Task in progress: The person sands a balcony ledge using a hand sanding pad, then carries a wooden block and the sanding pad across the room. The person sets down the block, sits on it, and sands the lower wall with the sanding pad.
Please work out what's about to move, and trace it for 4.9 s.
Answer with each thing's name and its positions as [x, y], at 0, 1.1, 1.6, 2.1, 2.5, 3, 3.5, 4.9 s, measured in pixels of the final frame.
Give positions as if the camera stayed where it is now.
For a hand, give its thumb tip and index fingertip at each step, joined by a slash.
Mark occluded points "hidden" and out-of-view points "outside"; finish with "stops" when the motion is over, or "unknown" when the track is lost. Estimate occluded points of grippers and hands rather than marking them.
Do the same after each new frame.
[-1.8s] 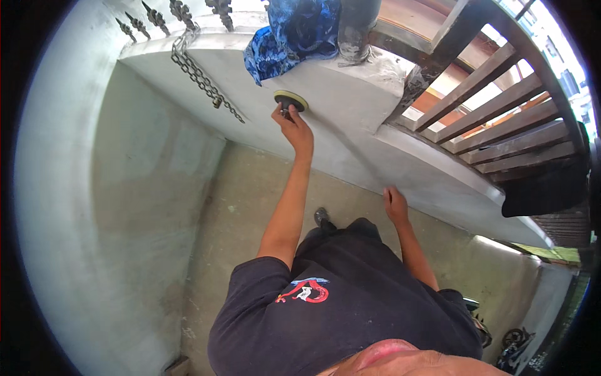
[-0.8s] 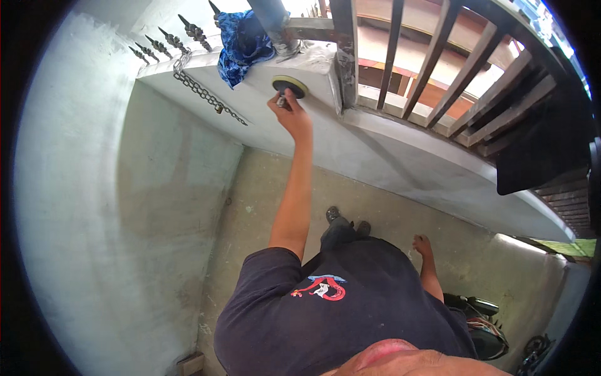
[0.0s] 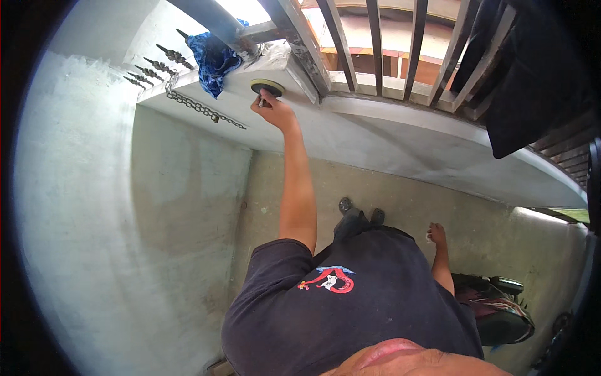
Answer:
round black and yellow sanding pad: [268, 88] [290, 102] [280, 99] [282, 63] [292, 73] [303, 95] [312, 101] [272, 75]
left hand: [268, 93]/[265, 96] [287, 105]/[290, 110] [278, 102]/[281, 106] [292, 75]/[282, 69] [300, 89]/[298, 83] [310, 106]/[308, 102] [316, 109]/[315, 104] [262, 66]/[255, 66]
right hand: [431, 223]/[430, 227] [428, 230]/[427, 234] [431, 221]/[430, 226] [421, 230]/[424, 230] [419, 232]/[418, 236] [419, 231]/[419, 233] stops

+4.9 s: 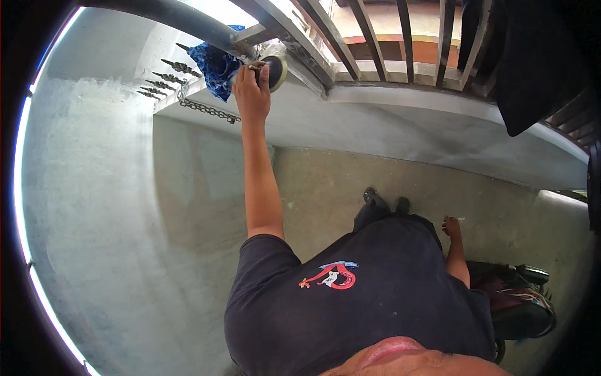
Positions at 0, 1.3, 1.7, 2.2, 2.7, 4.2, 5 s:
round black and yellow sanding pad: [272, 73] [279, 75] [377, 145] [370, 176] [363, 170] [330, 137] [273, 96]
left hand: [261, 67]/[256, 67] [278, 70]/[271, 70] [379, 143]/[372, 136] [370, 174]/[366, 164] [365, 176]/[364, 164] [322, 196]/[319, 199] [289, 223]/[295, 228]
right hand: [445, 215]/[444, 220] [448, 212]/[447, 217] [422, 162]/[424, 159] [371, 167]/[376, 162] [366, 171]/[372, 170] [334, 147]/[331, 154] [270, 101]/[273, 103]

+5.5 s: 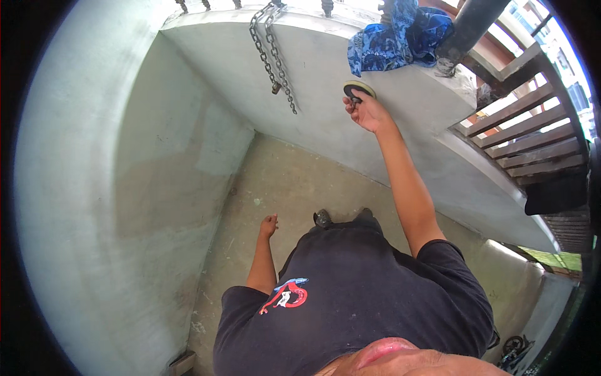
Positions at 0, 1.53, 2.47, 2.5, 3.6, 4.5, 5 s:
round black and yellow sanding pad: [359, 92] [321, 53] [308, 64] [306, 59] [308, 70] [306, 68] [322, 130]
left hand: [277, 214]/[276, 219] [273, 229]/[274, 233] [269, 236]/[271, 238] [269, 236]/[271, 239] [271, 234]/[272, 237] [271, 232]/[272, 236] [295, 177]/[291, 172]
right hand: [353, 94]/[350, 97] [317, 59]/[311, 67] [301, 66]/[296, 69] [301, 65]/[295, 68] [303, 72]/[298, 78] [301, 72]/[297, 76] [320, 133]/[316, 140]

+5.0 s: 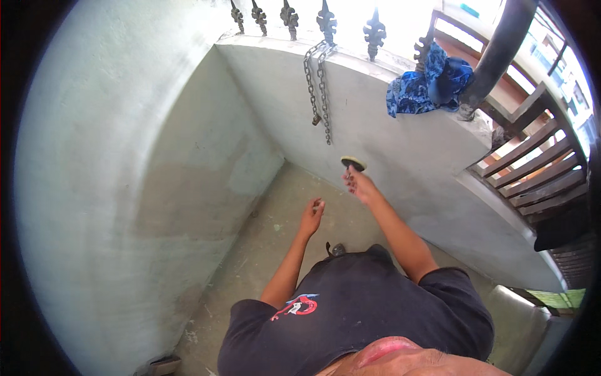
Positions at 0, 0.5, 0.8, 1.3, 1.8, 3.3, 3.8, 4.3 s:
round black and yellow sanding pad: [353, 164] [379, 193] [377, 189] [343, 116] [346, 109] [347, 113] [339, 109] [342, 106]
left hand: [323, 204]/[319, 200] [371, 207]/[374, 192] [370, 198]/[371, 186] [339, 119]/[332, 115] [350, 111]/[335, 105] [343, 110]/[336, 111] stops
right hand: [351, 167]/[346, 173] [377, 198]/[365, 198] [376, 204]/[365, 205] [413, 256]/[413, 259] [429, 259]/[426, 263] [429, 249]/[428, 253] [428, 247]/[426, 251] [418, 236]/[417, 238]

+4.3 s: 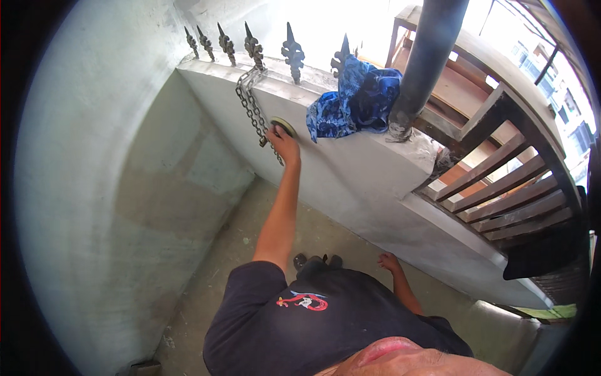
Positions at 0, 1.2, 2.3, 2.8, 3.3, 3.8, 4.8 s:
round black and yellow sanding pad: [284, 128] [281, 127] [296, 136] [283, 133] [279, 129] [283, 128] [289, 134]
right hand: [379, 255]/[379, 257] [349, 244]/[351, 243] [354, 241]/[355, 241] [356, 247]/[358, 247] [360, 243]/[362, 243] [357, 242]/[359, 241] [358, 249]/[359, 249]

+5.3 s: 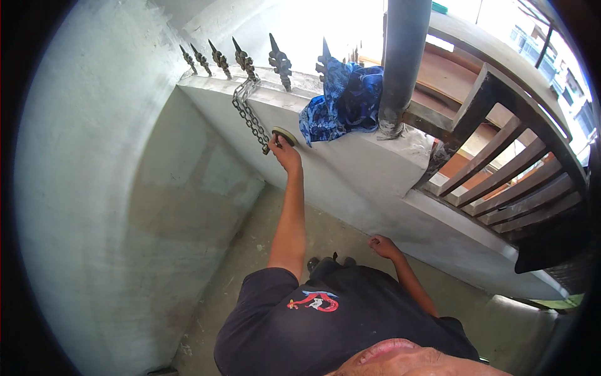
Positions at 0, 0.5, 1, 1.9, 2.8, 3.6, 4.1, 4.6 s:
round black and yellow sanding pad: [284, 137] [291, 140] [298, 144] [291, 139] [274, 103] [288, 107] [294, 111] [288, 106]
left hand: [284, 139]/[278, 137] [289, 141]/[285, 140] [291, 140]/[289, 141] [289, 140]/[285, 138] [271, 101]/[273, 95] [296, 111]/[292, 102] [292, 104]/[295, 101] [290, 101]/[294, 99]
right hand: [369, 243]/[371, 242] [365, 246]/[369, 244] [365, 246]/[368, 246] [359, 249]/[362, 248] [334, 248]/[340, 248] [329, 252]/[336, 252] [328, 251]/[335, 251] [336, 253]/[342, 253]

